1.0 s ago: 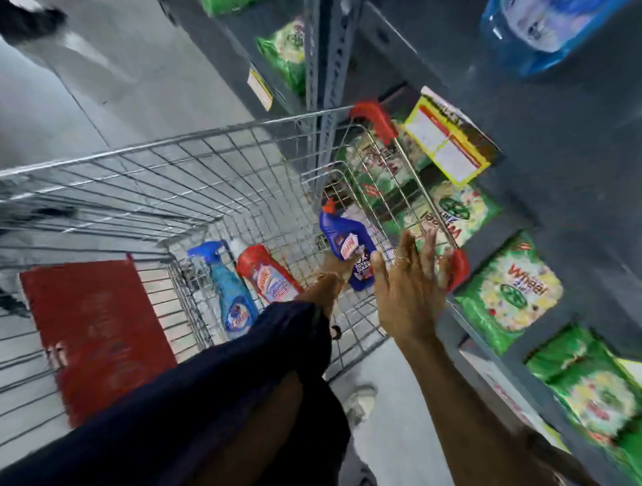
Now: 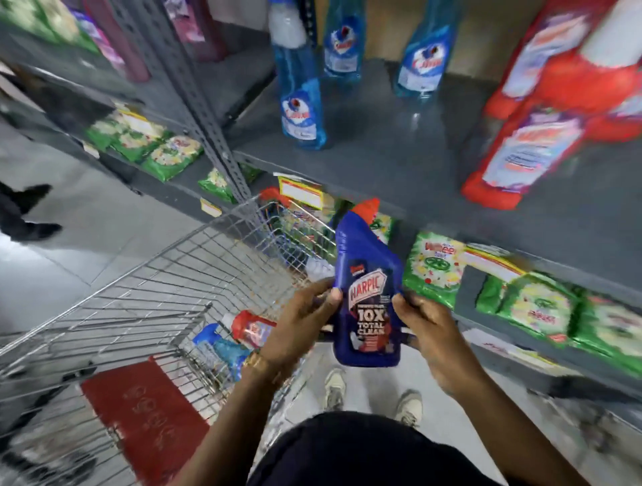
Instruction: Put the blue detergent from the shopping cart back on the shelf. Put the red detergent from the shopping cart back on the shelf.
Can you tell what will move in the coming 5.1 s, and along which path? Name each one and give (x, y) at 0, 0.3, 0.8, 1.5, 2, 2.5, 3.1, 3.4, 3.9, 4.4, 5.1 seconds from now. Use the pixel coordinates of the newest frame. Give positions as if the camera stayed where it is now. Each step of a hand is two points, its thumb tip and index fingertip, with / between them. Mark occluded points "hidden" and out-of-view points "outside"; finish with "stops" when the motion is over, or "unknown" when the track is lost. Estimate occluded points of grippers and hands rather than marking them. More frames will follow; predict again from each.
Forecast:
dark blue Harpic bottle with orange cap: (366, 293) (455, 319) outside outside outside stops
red Harpic bottle with white cap: (253, 330) (253, 330) (253, 330) (253, 330) (253, 330) (253, 330) (261, 329) (257, 315) (339, 269) (609, 261) outside
left hand: (341, 295)/(354, 290) (446, 318)/(456, 309) outside outside outside (262, 321)/(264, 327) (279, 328)/(277, 337) (270, 321)/(254, 322) (328, 293)/(325, 274) (550, 280)/(547, 254) (634, 187)/(636, 166)
right hand: (390, 298)/(377, 296) (501, 338)/(485, 332) outside outside outside (301, 287)/(301, 288) (293, 305)/(297, 297) (282, 298)/(291, 291) (364, 271)/(349, 266) (627, 284)/(602, 268) outside

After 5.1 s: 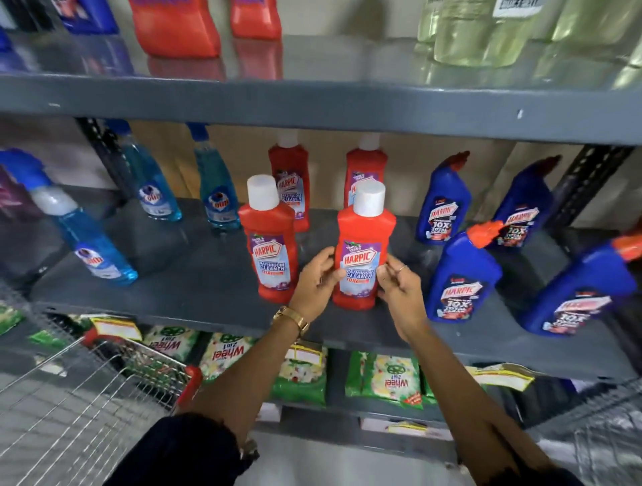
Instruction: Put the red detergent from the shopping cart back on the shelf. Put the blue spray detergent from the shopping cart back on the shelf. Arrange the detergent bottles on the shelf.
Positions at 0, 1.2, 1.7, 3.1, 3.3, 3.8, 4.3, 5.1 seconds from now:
blue Colin spray bottle: hidden outside outside (180, 238) (182, 237) (176, 241) stops
left hand: (341, 271)/(341, 257) outside outside (157, 259)/(161, 242) (162, 261)/(164, 242) (244, 362)/(246, 333) (307, 306)/(259, 274) (347, 352)/(310, 301)
right hand: (377, 268)/(370, 252) outside/(100, 485) outside/(99, 485) (196, 265)/(196, 249) (199, 266)/(193, 246) (297, 306)/(330, 296) (328, 302)/(361, 280) (408, 308)/(477, 309)

